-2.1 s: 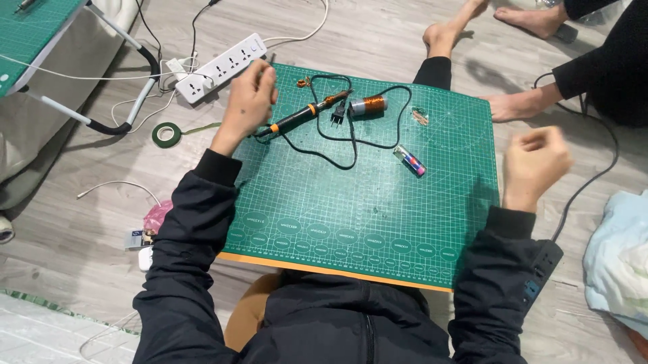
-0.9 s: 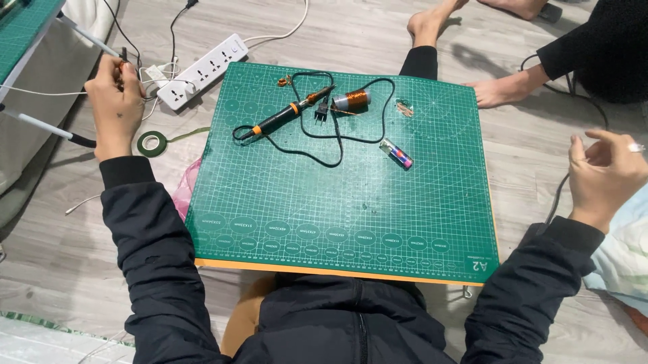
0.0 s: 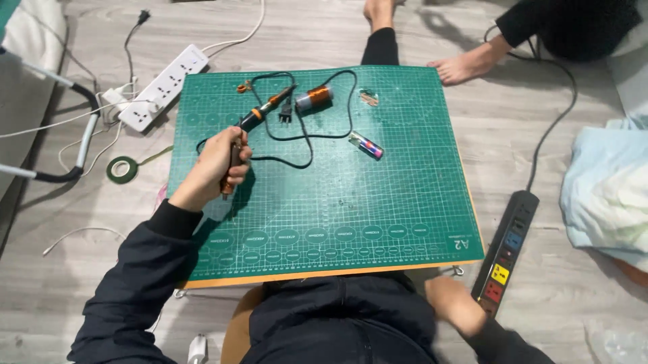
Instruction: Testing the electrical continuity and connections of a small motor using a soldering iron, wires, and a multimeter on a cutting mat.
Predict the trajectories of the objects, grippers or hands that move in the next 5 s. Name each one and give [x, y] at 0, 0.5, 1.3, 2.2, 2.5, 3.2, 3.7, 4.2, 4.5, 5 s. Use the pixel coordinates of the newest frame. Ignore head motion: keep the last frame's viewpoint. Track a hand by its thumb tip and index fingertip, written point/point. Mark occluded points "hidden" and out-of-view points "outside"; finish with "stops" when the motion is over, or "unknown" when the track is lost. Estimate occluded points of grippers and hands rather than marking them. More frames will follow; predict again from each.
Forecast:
small motor core with dark shaft and copper windings: [233, 164] [273, 170] [280, 144] [280, 179] [300, 187] [300, 170] [318, 180] [327, 185] [321, 174] [308, 163]
left hand: [237, 131]/[242, 141] [281, 141]/[285, 150] [284, 115]/[288, 126] [290, 151]/[292, 160] [303, 159]/[308, 167] [307, 160]/[312, 166] [333, 182]/[330, 173] [344, 188]/[340, 175] [338, 175]/[338, 166] [325, 156]/[323, 152]
right hand: [437, 301]/[440, 298] [389, 304]/[392, 303] [380, 344]/[385, 345] [377, 301]/[383, 300] [413, 332]/[418, 337] [321, 178]/[317, 163] [340, 171]/[336, 168] [345, 162]/[347, 168] [343, 162]/[343, 168] [347, 161]/[332, 163]

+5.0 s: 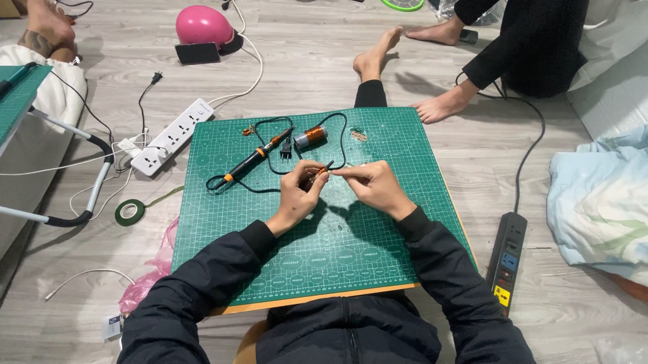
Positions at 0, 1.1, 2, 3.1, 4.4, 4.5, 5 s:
small motor core with dark shaft and copper windings: [312, 179] [319, 186] [323, 192] [325, 191] [325, 193] [327, 193] [315, 177]
left hand: [327, 172]/[325, 168] [336, 182]/[335, 179] [340, 195]/[339, 187] [342, 201]/[341, 180] [343, 201]/[339, 175] [344, 199]/[343, 175] [324, 167]/[325, 165]
right hand: [346, 175]/[333, 176] [341, 175]/[339, 177] [346, 181]/[341, 172] [346, 180]/[342, 172] [345, 178]/[346, 175] [347, 174]/[349, 177] [345, 179]/[334, 181]

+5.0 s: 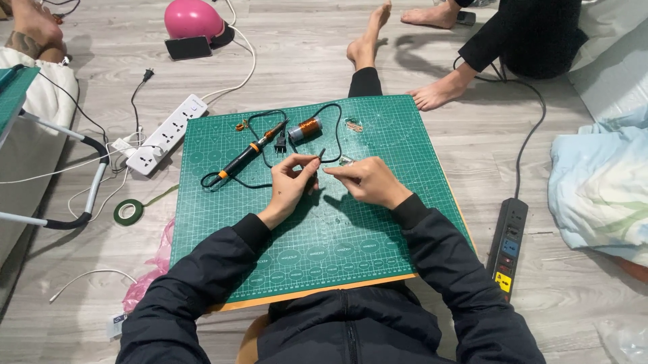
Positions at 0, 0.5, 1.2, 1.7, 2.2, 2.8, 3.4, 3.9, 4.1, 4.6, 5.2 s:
small motor core with dark shaft and copper windings: [308, 171] [322, 185] [317, 181] [321, 186] [307, 173] [319, 188] [307, 173] [321, 188] [322, 187] [306, 172] [307, 172]
left hand: [316, 160]/[317, 158] [339, 191]/[337, 177] [333, 186]/[332, 180] [337, 190]/[338, 172] [322, 168]/[321, 162] [338, 195]/[333, 173] [319, 166]/[319, 160] [337, 192]/[334, 176] [337, 190]/[336, 173] [315, 163]/[315, 158] [316, 164]/[317, 157]
right hand: [338, 172]/[327, 175] [338, 168]/[340, 171] [345, 171]/[334, 173] [338, 167]/[344, 169] [334, 167]/[335, 172] [338, 168]/[341, 166] [339, 167]/[336, 169] [339, 168]/[344, 168] [337, 168]/[342, 170] [344, 168]/[331, 169] [345, 177]/[329, 178]

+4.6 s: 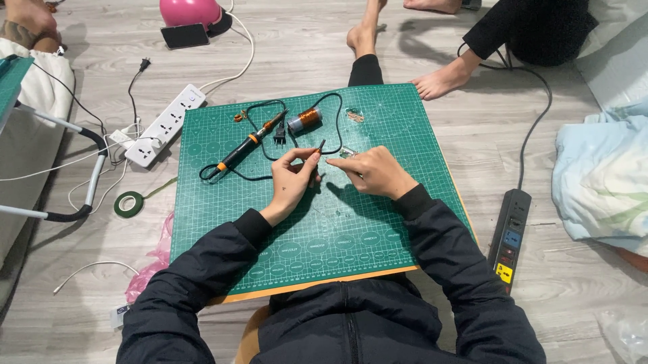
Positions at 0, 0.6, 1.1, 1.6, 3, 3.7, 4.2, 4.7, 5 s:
small motor core with dark shaft and copper windings: [307, 165] [308, 164] [306, 164] [307, 167] [313, 163] [320, 175] [314, 165] [324, 179] [313, 168]
left hand: [316, 155]/[316, 150] [317, 156]/[318, 149] [318, 157]/[318, 150] [318, 162]/[320, 152] [320, 159]/[322, 153] [336, 175]/[337, 170] [325, 162]/[325, 156] [338, 181]/[336, 171] [325, 163]/[323, 158]

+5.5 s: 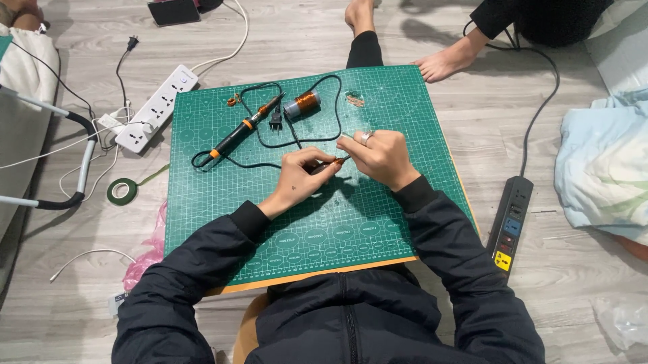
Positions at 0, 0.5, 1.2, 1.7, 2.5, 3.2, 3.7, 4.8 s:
small motor core with dark shaft and copper windings: [321, 166] [313, 158] [324, 170] [312, 153] [328, 173] [313, 157] [325, 168] [326, 172]
left hand: [335, 165]/[333, 157] [330, 157]/[329, 149] [339, 174]/[339, 166] [324, 149]/[323, 141] [343, 175]/[336, 146] [323, 153]/[325, 144] [338, 171]/[337, 147] [339, 177]/[337, 146]
right hand: [342, 138]/[340, 140] [341, 142]/[341, 144] [340, 156]/[340, 155] [340, 152]/[337, 155] [339, 153]/[342, 154] [349, 158]/[339, 161] [343, 148]/[345, 152] [338, 157]/[341, 156]

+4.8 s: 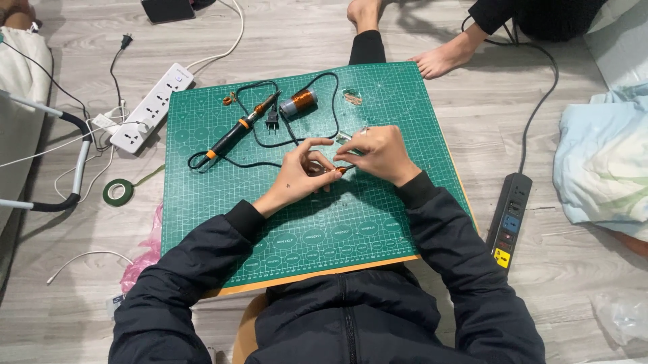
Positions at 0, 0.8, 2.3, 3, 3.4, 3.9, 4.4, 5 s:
small motor core with dark shaft and copper windings: [323, 170] [307, 152] [311, 156] [324, 166] [309, 153] [318, 157] [325, 169] [311, 156]
left hand: [336, 174]/[334, 143] [317, 147]/[318, 140] [323, 152]/[324, 146] [336, 167]/[337, 159] [320, 147]/[320, 141] [332, 156]/[331, 148] [340, 175]/[334, 153] [324, 151]/[323, 146]
right hand: [335, 154]/[338, 153] [341, 155]/[329, 155] [344, 150]/[337, 153] [339, 141]/[341, 147] [339, 145]/[333, 149] [351, 155]/[339, 155] [336, 154]/[342, 153] [336, 147]/[338, 151]

